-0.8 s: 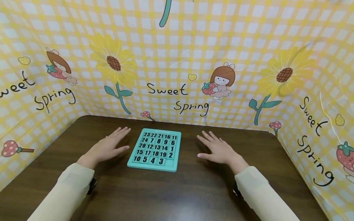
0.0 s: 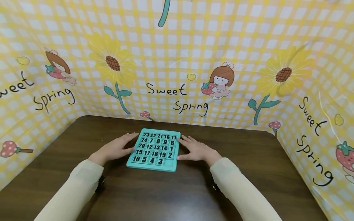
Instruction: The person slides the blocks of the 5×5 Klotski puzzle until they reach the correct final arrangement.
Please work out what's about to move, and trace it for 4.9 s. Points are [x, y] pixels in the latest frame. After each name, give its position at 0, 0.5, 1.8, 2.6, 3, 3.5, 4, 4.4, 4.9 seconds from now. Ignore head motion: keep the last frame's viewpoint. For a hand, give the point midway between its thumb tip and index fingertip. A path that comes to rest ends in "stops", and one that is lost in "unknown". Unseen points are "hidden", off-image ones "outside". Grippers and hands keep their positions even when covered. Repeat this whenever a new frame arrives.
teal sliding number puzzle: [154, 150] [154, 150] [158, 151] [168, 156] [173, 160] [180, 164] [186, 169] [190, 175] [190, 176]
left hand: [132, 141] [133, 142] [136, 146] [145, 151] [150, 155] [154, 160] [159, 165] [162, 170] [163, 171]

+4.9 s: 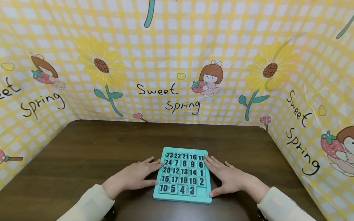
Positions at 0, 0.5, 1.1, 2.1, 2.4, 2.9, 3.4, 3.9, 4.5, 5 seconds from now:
left hand: [157, 171] [162, 177] [179, 199] [188, 202] [182, 201] [172, 203] [177, 204] [182, 204] [170, 200] [168, 202]

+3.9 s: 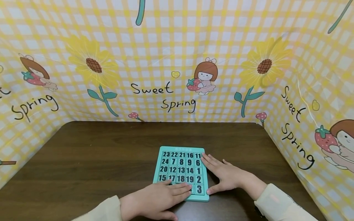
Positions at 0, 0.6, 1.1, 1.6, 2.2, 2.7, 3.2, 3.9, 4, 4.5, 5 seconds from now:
left hand: [179, 203] [167, 199] [165, 201] [171, 201] [163, 197] [150, 200] [156, 199] [159, 190] [157, 188] [156, 194] [155, 197]

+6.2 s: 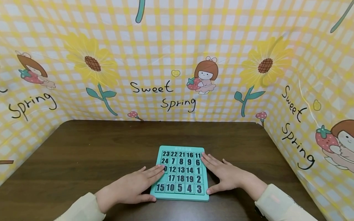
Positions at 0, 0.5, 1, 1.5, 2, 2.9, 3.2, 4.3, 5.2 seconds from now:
left hand: [156, 183] [155, 186] [155, 191] [156, 185] [159, 172] [158, 182] [158, 184] unknown

